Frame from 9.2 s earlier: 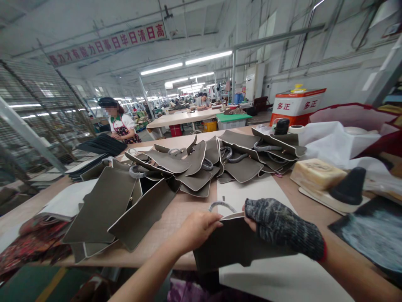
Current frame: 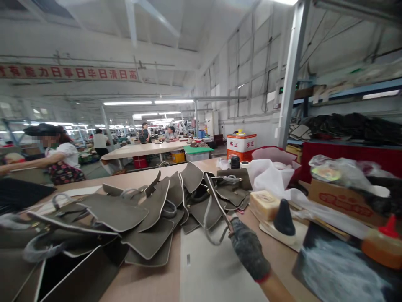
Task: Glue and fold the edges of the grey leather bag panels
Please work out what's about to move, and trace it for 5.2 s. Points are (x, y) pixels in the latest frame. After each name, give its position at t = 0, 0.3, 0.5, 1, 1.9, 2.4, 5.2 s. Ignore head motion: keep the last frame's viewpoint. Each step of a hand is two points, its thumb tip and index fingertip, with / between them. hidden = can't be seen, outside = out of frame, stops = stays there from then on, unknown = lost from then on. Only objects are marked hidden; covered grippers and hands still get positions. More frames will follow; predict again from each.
grey leather bag panel with handle: (218, 204) (171, 295) (182, 298) outside outside outside outside
right hand: (233, 228)/(228, 219) outside outside outside outside outside outside

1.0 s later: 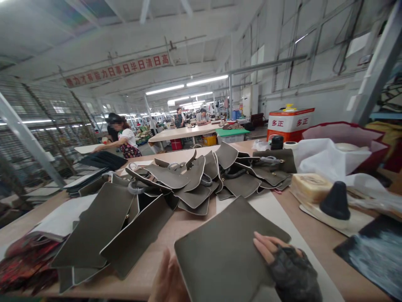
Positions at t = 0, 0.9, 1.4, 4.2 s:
grey leather bag panel with handle: (229, 252) (208, 257) (215, 254) (232, 283)
left hand: (172, 247)/(196, 245) (187, 231)/(180, 218) (223, 244)/(217, 254) (228, 250)/(235, 256)
right hand: (271, 258)/(250, 244) (231, 249)/(237, 261) (223, 246)/(226, 256) (245, 246)/(241, 248)

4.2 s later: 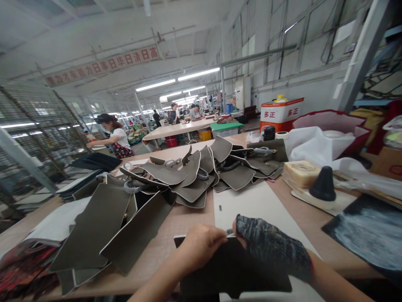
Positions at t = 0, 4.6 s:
grey leather bag panel with handle: (269, 151) (213, 245)
left hand: (225, 239)/(231, 244) (197, 236)/(194, 228)
right hand: (241, 233)/(237, 235) (235, 229)/(232, 242)

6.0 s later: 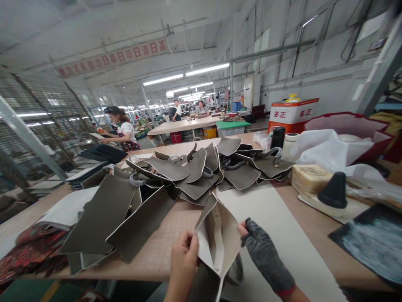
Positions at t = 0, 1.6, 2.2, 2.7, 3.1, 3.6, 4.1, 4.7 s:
grey leather bag panel with handle: (217, 243) (249, 262) (245, 255) (243, 256) (239, 262) (231, 263) (245, 273) (235, 268)
left hand: (201, 236)/(201, 249) (202, 237)/(208, 232) (208, 246)/(217, 246) (214, 249)/(220, 253) (223, 244)/(227, 248) (211, 241)/(214, 249) (231, 245)/(236, 251) (227, 239)/(233, 242)
right hand: (235, 224)/(238, 236) (265, 235)/(257, 226) (259, 227)/(256, 228) (254, 225)/(251, 229) (252, 229)/(247, 231) (259, 232)/(253, 223) (252, 227)/(256, 237) (249, 233)/(248, 240)

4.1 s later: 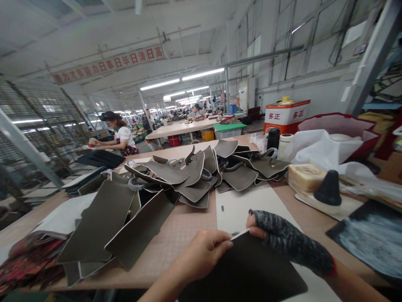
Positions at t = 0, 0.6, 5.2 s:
grey leather bag panel with handle: (245, 273) (236, 269) hidden
grey leather bag panel with handle: (270, 168) (270, 168) (206, 231)
left hand: (231, 246)/(236, 252) (227, 240)/(233, 243) (214, 232)/(209, 242)
right hand: (250, 226)/(254, 236) (248, 234)/(248, 241) unknown

